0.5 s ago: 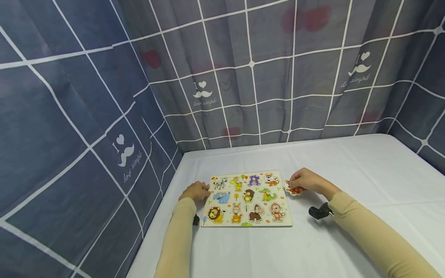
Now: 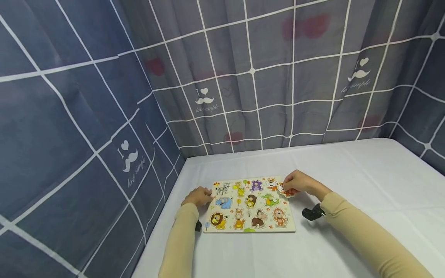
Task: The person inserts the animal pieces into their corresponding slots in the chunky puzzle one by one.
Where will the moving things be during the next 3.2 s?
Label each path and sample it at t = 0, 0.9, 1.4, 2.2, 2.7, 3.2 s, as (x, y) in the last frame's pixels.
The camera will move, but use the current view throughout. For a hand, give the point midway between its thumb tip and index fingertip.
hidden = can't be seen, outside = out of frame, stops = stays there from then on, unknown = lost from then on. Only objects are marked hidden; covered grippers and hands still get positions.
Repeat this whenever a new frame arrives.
orange tiger puzzle piece: (288, 191) (282, 188) (278, 186) (274, 186) stops
right hand: (284, 191) (277, 189) (274, 187) stops

